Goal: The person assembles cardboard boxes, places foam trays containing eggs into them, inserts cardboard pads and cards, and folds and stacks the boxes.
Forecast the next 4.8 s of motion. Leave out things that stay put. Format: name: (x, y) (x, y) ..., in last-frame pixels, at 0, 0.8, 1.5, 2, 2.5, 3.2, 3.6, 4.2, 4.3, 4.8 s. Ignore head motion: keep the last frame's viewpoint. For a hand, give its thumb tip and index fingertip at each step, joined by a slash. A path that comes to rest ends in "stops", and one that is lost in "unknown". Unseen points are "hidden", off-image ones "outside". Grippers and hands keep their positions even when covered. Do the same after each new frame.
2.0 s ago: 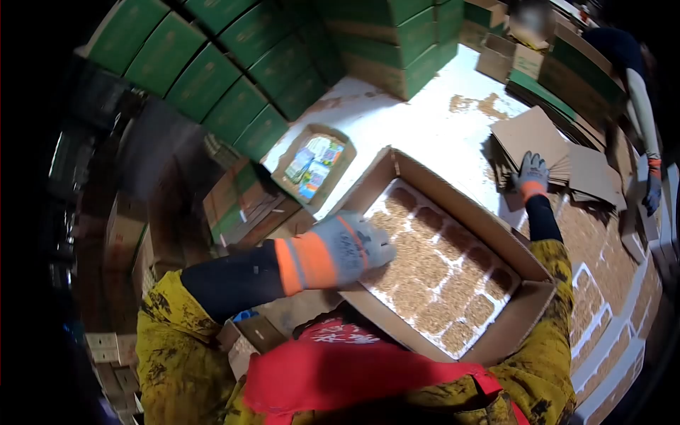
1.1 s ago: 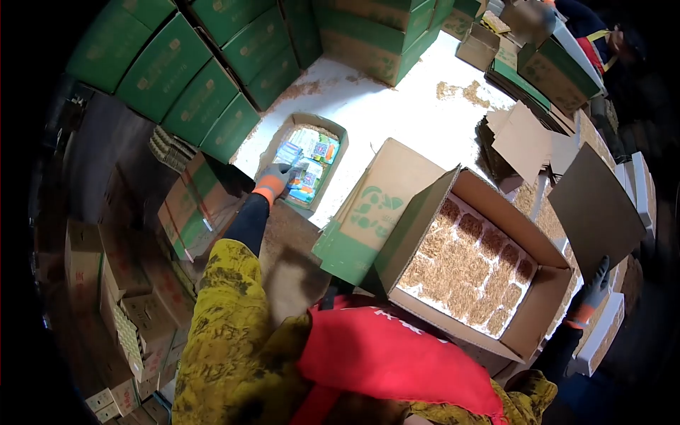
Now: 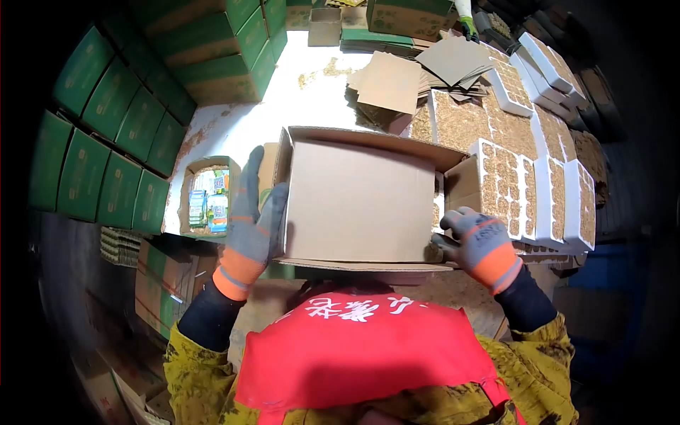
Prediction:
green and brown cardboard box: (367, 202) (368, 201) (332, 126) (284, 95) (275, 88) stops
green and brown cardboard box: (270, 170) (270, 170) (270, 170) (270, 170) (334, 175) (535, 376) hidden (301, 343) (282, 363) (286, 377)
cardboard pad: (361, 202) (387, 205) (334, 123) (271, 97) (268, 86) stops
left hand: (283, 195)/(266, 156) (329, 200)/(296, 185) (254, 126)/(260, 116) (216, 123)/(219, 124) (264, 169)/(256, 166) (286, 241)/(282, 228) (179, 210)/(172, 212) (349, 165)/(344, 180) (325, 134)/(331, 166) (294, 171)/(267, 171)
right hand: (439, 237)/(449, 225) (434, 204)/(444, 173) (410, 138)/(405, 132) (316, 96)/(333, 77) (419, 187)/(435, 183) (429, 199)/(449, 123) (461, 301)/(463, 294) (447, 213)/(448, 181) (439, 230)/(449, 186) (494, 192)/(484, 164)

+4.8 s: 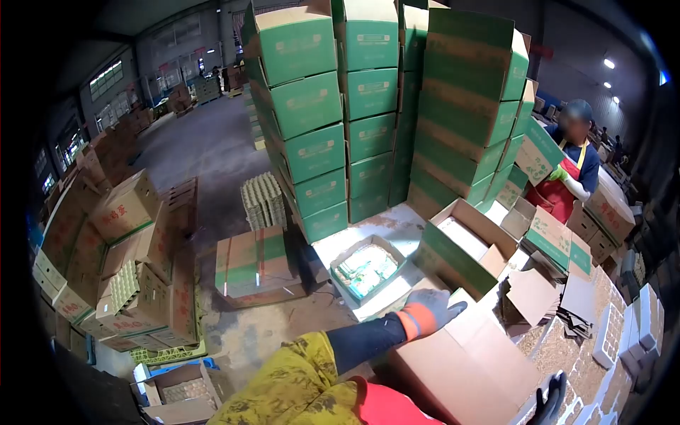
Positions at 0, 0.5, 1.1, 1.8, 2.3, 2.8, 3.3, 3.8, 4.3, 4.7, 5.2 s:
green and brown cardboard box: (462, 367) (477, 337) (472, 349) (472, 357) (439, 324) (453, 351) (449, 351) (452, 347) (452, 347) (418, 320) (467, 362)
white foam egg tray: hidden hidden (545, 412) (562, 394) (517, 373) (481, 353) (476, 366) (476, 366) (476, 366) (476, 366) hidden
white foam egg tray: hidden hidden hidden hidden hidden hidden hidden hidden outside (521, 362) (466, 364)
left hand: (464, 309)/(444, 295) (432, 276)/(448, 291) (447, 301)/(453, 284) (452, 307)/(459, 286) (456, 309)/(461, 302) (446, 288)/(451, 284) (435, 292)/(440, 275) (442, 295)/(442, 280) (435, 295)/(443, 281) (453, 294)/(456, 284) (452, 356)/(455, 344)
right hand: (549, 384)/(554, 368) (502, 412)/(529, 396) outside outside outside/(557, 422) (516, 377)/(524, 377) unknown

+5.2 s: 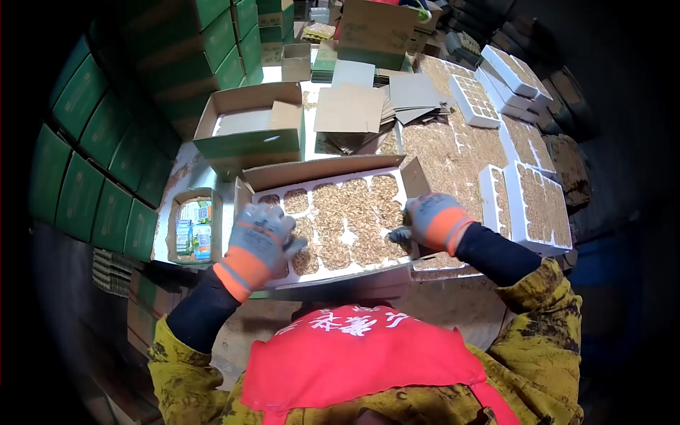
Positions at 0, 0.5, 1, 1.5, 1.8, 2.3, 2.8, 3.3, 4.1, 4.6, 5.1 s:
green and brown cardboard box: (335, 223) (335, 223) (335, 223) (335, 223) (335, 223) (328, 220) (336, 220) (352, 216) (240, 86) (233, 93) (233, 101)
white foam egg tray: (335, 225) (331, 231) (331, 231) (331, 231) (331, 231) (331, 231) (394, 218) (306, 170) (202, 116) (203, 119) hidden
cardboard pad: (348, 108) (347, 104) (377, 80) (415, 112) (466, 112) (332, 213) (332, 229) (367, 216) (229, 91) (228, 105) (242, 108)
left hand: (297, 244)/(286, 231) (291, 207)/(284, 202) (197, 236)/(188, 240) (194, 241)/(191, 243) (178, 230)/(181, 230) (249, 209)/(245, 182) (274, 231)/(264, 221) (270, 219)/(284, 222) (188, 108)/(204, 109) (189, 125)/(202, 122) (189, 132)/(197, 129)
right hand: (397, 234)/(418, 221) (352, 135)/(356, 105) (408, 107)/(407, 102) (462, 150)/(460, 144) (484, 179)/(514, 160) (399, 217)/(410, 184) (426, 199)/(422, 176) (412, 225)/(423, 191) (269, 85)/(299, 57) (268, 87)/(292, 62) (277, 94)/(298, 65)

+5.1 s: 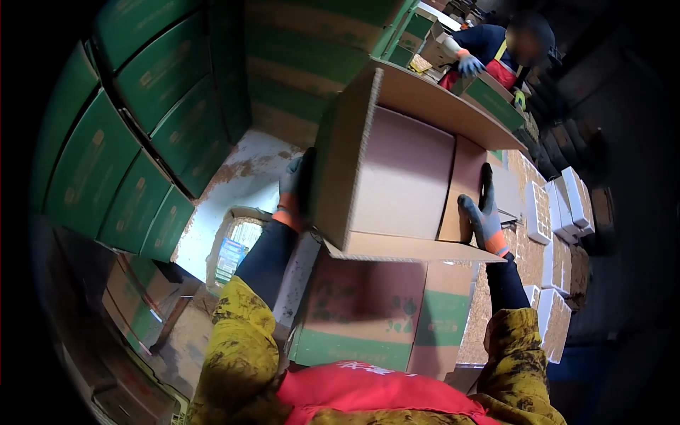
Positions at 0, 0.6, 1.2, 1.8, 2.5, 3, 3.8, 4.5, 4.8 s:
green and brown cardboard box: (409, 170) (399, 153) stops
green and brown cardboard box: (382, 313) (382, 313) (410, 326) (458, 392) outside outside outside (464, 371) (444, 337)
cardboard pad: (402, 175) (379, 142) (414, 147) stops
left hand: (305, 155)/(316, 154) (299, 164)/(308, 164) (348, 298)/(315, 284) (439, 362)/(434, 335) outside/(410, 415) (431, 398)/(420, 384) (429, 369)/(400, 350) (331, 315)/(353, 322) (401, 326)/(403, 297)
right hand: (462, 198)/(485, 168) (443, 177)/(454, 153) (451, 311)/(466, 301) (517, 317)/(515, 311) outside outside (479, 402)/(479, 378) (474, 400)/(487, 394) (522, 375)/(531, 362)

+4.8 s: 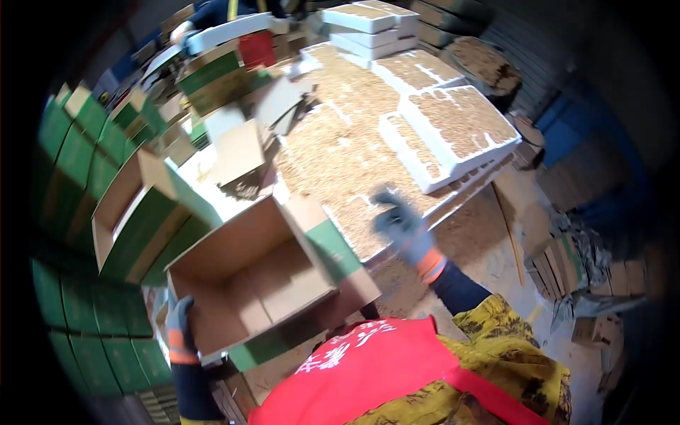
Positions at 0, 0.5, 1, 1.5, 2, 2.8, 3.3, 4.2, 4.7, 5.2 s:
green and brown cardboard box: (250, 276) (252, 288) (258, 274) (273, 288) (254, 273) (252, 284) (235, 298) (261, 276) (253, 279) (253, 279)
white foam egg tray: (446, 130) (451, 143) (399, 138) (255, 256) (258, 279) (272, 297) (272, 297) hidden hidden hidden
white foam egg tray: (412, 151) (412, 151) (412, 151) (412, 151) (412, 151) (420, 134) (280, 192) (267, 282) stops
cardboard pad: hidden hidden hidden hidden (237, 153) (237, 153) (237, 153) (237, 153) (233, 153) (276, 103)
colorful printed card: hidden hidden hidden hidden hidden hidden hidden hidden (163, 340) (178, 345)
left hand: (187, 304)/(180, 286) (188, 313)/(171, 291) (192, 295)/(177, 280) (170, 298)/(179, 277) (189, 302)/(187, 291) (181, 305)/(179, 294) (185, 293)/(183, 282) (200, 300)/(184, 280) (174, 379)/(170, 376) (194, 342)/(185, 346)
right hand: (380, 226)/(380, 199) (475, 172)/(481, 163) (472, 173)/(461, 163) (270, 260)/(278, 203) (291, 262)/(300, 248) (438, 144)/(460, 151) (387, 186)/(376, 175) (259, 178)/(265, 173) (248, 156)/(253, 154) (309, 122)/(309, 113)

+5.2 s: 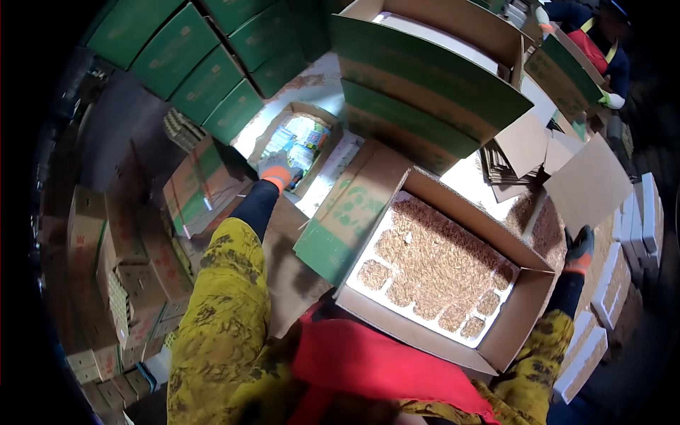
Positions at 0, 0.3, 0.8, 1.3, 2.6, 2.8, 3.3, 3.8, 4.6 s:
green and brown cardboard box: (430, 64) (430, 64) (430, 64) (430, 64) (430, 64) (430, 64) (430, 64) (415, 90) (401, 91)
green and brown cardboard box: (446, 271) (446, 271) (446, 271) (449, 282) (622, 138) (593, 16) (499, 16) (457, 9) outside
green and brown cardboard box: (345, 212) (345, 212) (345, 212) (345, 212) (345, 212) (345, 212) (345, 212) (345, 212) (418, 250)
cardboard pad: (588, 186) (587, 244) (620, 272) (454, 310) (646, 228) hidden outside outside hidden
colorful printed card: (278, 146) (281, 141) (357, 145) hidden hidden hidden hidden hidden hidden
left hand: (297, 169)/(283, 156) (284, 159)/(277, 151) (337, 176)/(360, 154) (369, 234)/(390, 207) (542, 60)/(555, 32) outside outside (325, 29)/(329, 22) (355, 186)/(337, 172)
right hand: (578, 231)/(584, 225) (575, 304)/(578, 297) (588, 336)/(605, 329) (458, 357)/(456, 344) (631, 302)/(648, 273) unknown

